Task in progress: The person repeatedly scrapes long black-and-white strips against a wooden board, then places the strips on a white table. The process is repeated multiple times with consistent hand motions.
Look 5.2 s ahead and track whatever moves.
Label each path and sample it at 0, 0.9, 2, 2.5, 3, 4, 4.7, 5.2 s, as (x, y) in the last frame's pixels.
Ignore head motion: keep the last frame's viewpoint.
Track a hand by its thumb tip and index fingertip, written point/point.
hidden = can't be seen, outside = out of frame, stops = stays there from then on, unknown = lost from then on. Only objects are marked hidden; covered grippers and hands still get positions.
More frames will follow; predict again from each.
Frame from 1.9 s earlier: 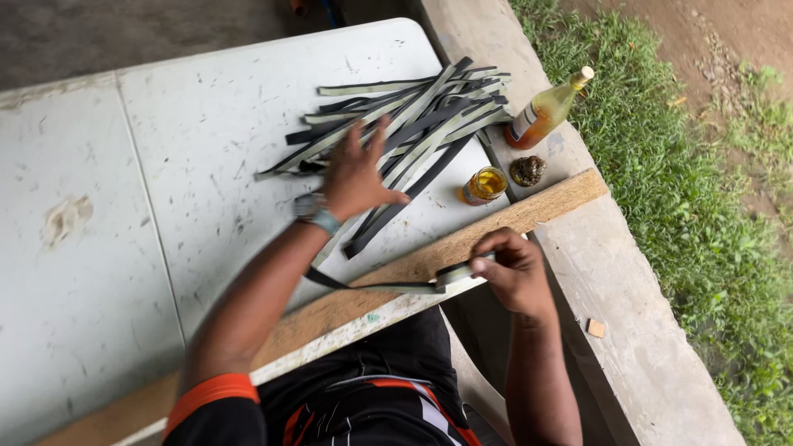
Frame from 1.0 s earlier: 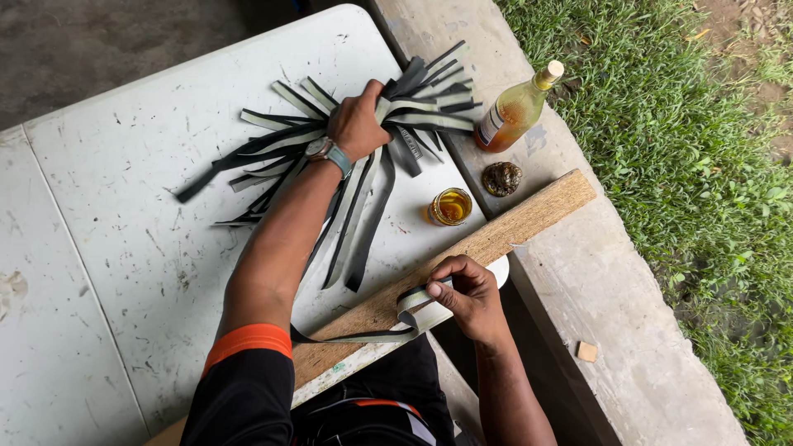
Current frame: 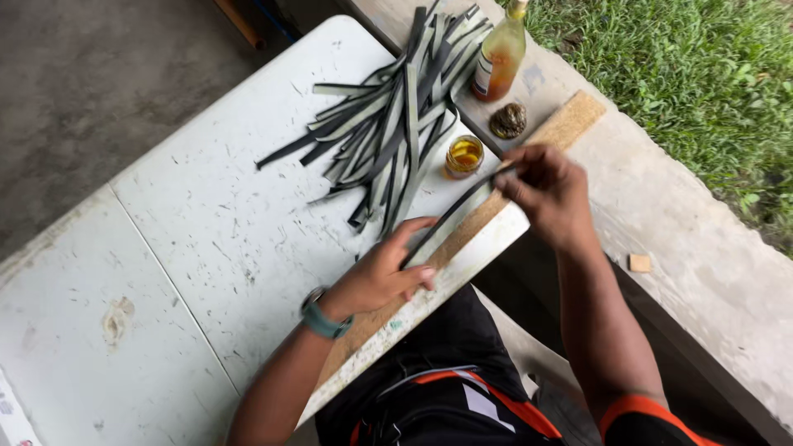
black-and-white strip: (452, 218) (403, 274) stops
left hand: (432, 271)/(432, 223) (337, 344)/(331, 321) (318, 359)/(323, 349) (315, 361)/(320, 353) (327, 369)/(325, 362) (326, 361)/(326, 348) (327, 362)/(325, 356) (333, 369)/(331, 359)
right hand: (500, 180)/(509, 159) (488, 176)/(451, 168) (502, 197)/(468, 180) (515, 229)/(498, 169) (492, 259)/(470, 196) (501, 171)/(457, 170) (479, 274)/(468, 202) (451, 312)/(424, 248)

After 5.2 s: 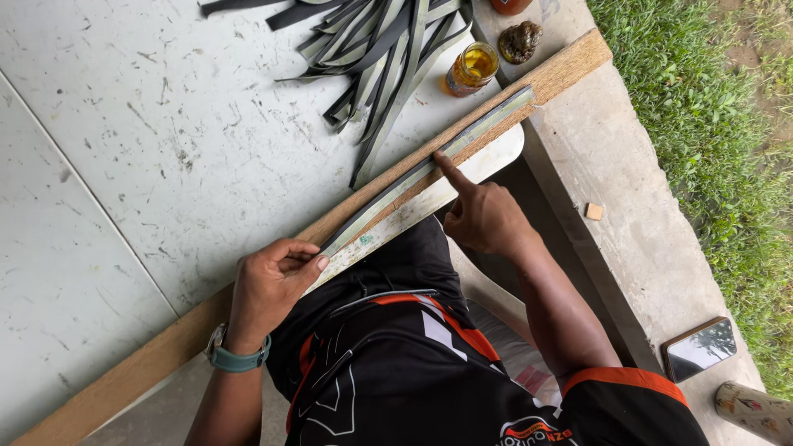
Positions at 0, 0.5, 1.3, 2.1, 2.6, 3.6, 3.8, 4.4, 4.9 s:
black-and-white strip: (421, 171) (412, 179) (425, 160) (422, 154) (420, 178) (418, 157) (416, 159) (413, 157) (401, 160)
left hand: (324, 261)/(318, 250) (323, 257)/(314, 239) (308, 241)/(301, 230) (325, 256)/(323, 252) (306, 249)/(298, 239) (324, 263)/(317, 245) (325, 263)/(319, 244) (274, 251)/(267, 241) (309, 247)/(282, 230)
right hand: (456, 219)/(441, 149) (519, 84)/(489, 68) (502, 183)/(496, 79) (419, 246)/(400, 181) (518, 86)/(484, 77) (436, 240)/(411, 162) (412, 249)/(392, 168) (367, 279)/(332, 217) (372, 258)/(346, 200)

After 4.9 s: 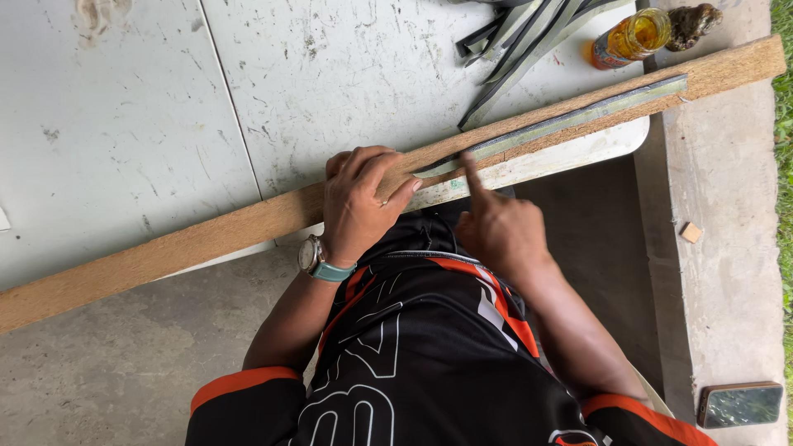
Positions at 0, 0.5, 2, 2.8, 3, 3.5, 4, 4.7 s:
black-and-white strip: (545, 129) (568, 123) (553, 126) (538, 135) (552, 133) (542, 125) (430, 71) (369, 3)
left hand: (416, 185)/(397, 160) (400, 160)/(392, 144) (385, 166)/(377, 152) (409, 187)/(383, 169) (417, 178)/(392, 154) (401, 158)/(378, 142) (319, 59)/(293, 21) outside
right hand: (467, 218)/(467, 152) (522, 166)/(528, 141) (447, 238)/(454, 156) (544, 188)/(556, 123) (538, 187)/(528, 132) (574, 161)/(609, 104) (530, 40)/outside (455, 66)/outside

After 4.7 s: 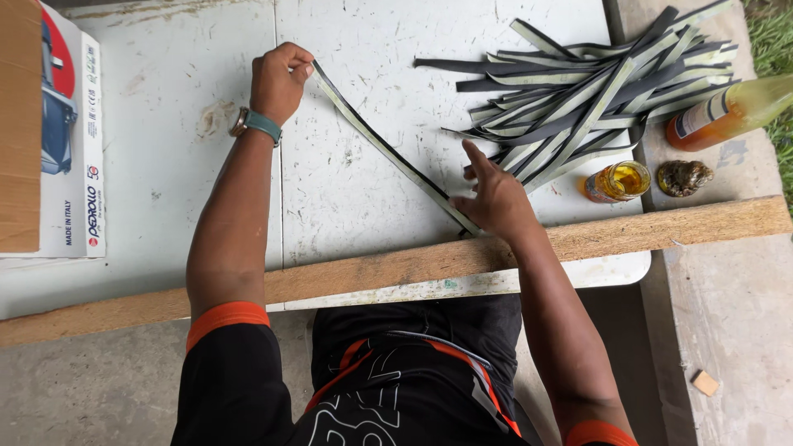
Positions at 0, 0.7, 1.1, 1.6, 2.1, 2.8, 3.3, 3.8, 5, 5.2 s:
black-and-white strip: (387, 151) (362, 121) (353, 105) hidden hidden outside (311, 14) (333, 0) (358, 42) (358, 42)
black-and-white strip: hidden hidden hidden hidden hidden hidden hidden hidden (491, 203) (449, 228)
left hand: (308, 66)/(307, 59) (273, 25)/(270, 26) (261, 5)/outside unknown
right hand: (448, 204)/(467, 140) (459, 219)/(458, 156) (445, 205)/(443, 143) (437, 196)/(460, 134) (436, 208)/(446, 152) outside (412, 43)/outside (480, 19)/outside (478, 232)/(523, 160) (542, 296)/(552, 245)

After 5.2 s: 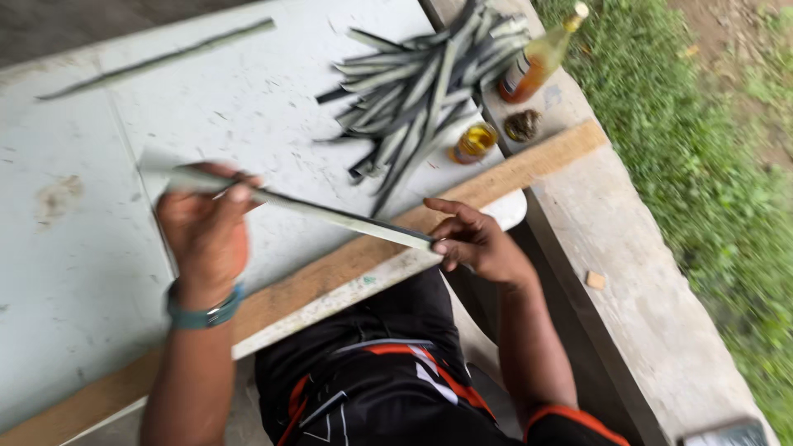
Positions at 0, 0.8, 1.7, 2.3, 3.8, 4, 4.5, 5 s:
black-and-white strip: (328, 216) (404, 239) (407, 239) (410, 229) (415, 234) (420, 232) (416, 226) (414, 225)
left hand: (244, 187)/(226, 168) (314, 293)/(310, 290) (306, 296)/(300, 280) (299, 294)/(299, 291) (314, 297)/(314, 290) (314, 293)/(313, 291) (309, 291)/(308, 287) (309, 292)/(306, 288)
right hand: (436, 245)/(428, 199) (496, 145)/(469, 128) (525, 169)/(486, 156) (514, 220)/(520, 159) (507, 153)/(477, 148) (527, 153)/(487, 145) (474, 268)/(467, 197) (452, 271)/(438, 206)

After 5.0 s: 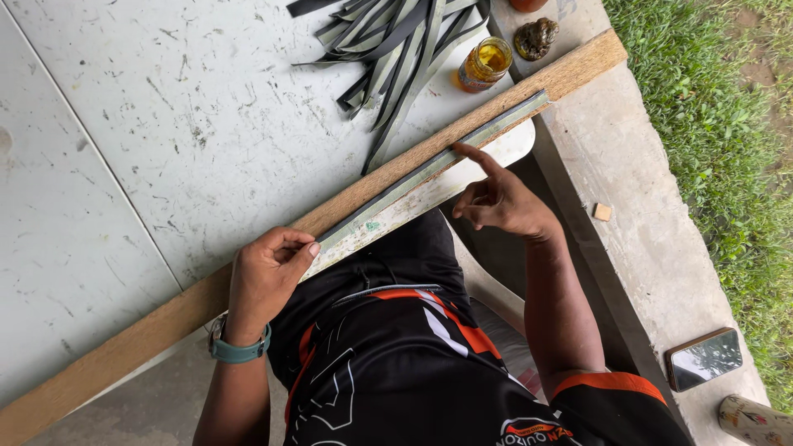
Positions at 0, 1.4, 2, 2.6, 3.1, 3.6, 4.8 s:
black-and-white strip: (428, 171) (408, 182) (411, 175) (413, 174) (413, 178) (403, 174) (406, 181)
small glass jar of yellow liquid: (484, 66) (484, 66) (484, 66) (470, 58) (466, 58) (463, 50) (463, 50)
left hand: (316, 247)/(311, 242) (298, 245)/(293, 237) (310, 227)/(305, 230) (301, 246)/(296, 235) (303, 252)/(299, 240) (295, 242)/(286, 232) (284, 250)/(278, 245)
right hand: (468, 221)/(452, 149) (366, 275)/(367, 196) (486, 125)/(498, 91) (483, 84)/(483, 67) (483, 73)/(479, 61) (471, 135)/(476, 70) (332, 293)/(301, 238)

